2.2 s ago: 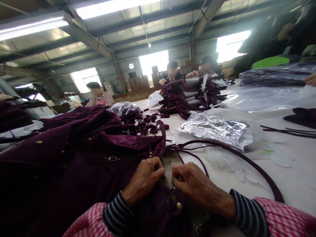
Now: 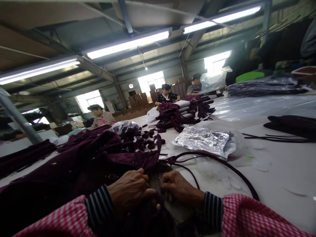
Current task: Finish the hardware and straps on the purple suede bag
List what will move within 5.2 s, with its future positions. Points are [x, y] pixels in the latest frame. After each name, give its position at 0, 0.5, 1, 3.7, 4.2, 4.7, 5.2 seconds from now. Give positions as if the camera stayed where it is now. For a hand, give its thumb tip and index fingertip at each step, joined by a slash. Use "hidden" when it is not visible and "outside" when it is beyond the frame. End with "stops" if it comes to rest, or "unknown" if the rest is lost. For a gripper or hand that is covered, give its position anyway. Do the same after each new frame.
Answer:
purple suede bag with brass studs: [146, 217] [146, 217] [156, 207] [158, 214] [157, 231] outside [149, 230]
left hand: [153, 190]/[145, 197] [155, 200]/[158, 192] [158, 183]/[156, 190] [166, 179]/[166, 181] [158, 208]/[158, 212] [134, 211]/[149, 207] [144, 182]/[144, 188]

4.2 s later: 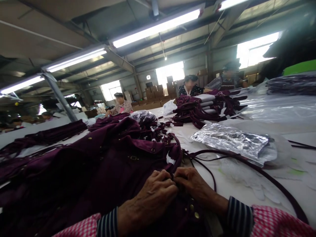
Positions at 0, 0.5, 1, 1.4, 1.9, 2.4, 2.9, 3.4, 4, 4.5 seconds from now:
purple suede bag with brass studs: [174, 216] [165, 219] [166, 213] stops
left hand: [176, 196]/[176, 200] [153, 192]/[167, 193] [163, 169]/[163, 174] [158, 185]/[164, 184] [149, 181]/[153, 182] [171, 164]/[166, 164] [176, 170]/[171, 173] [174, 170]/[172, 170] [173, 172]/[172, 167] [172, 167]/[169, 163]

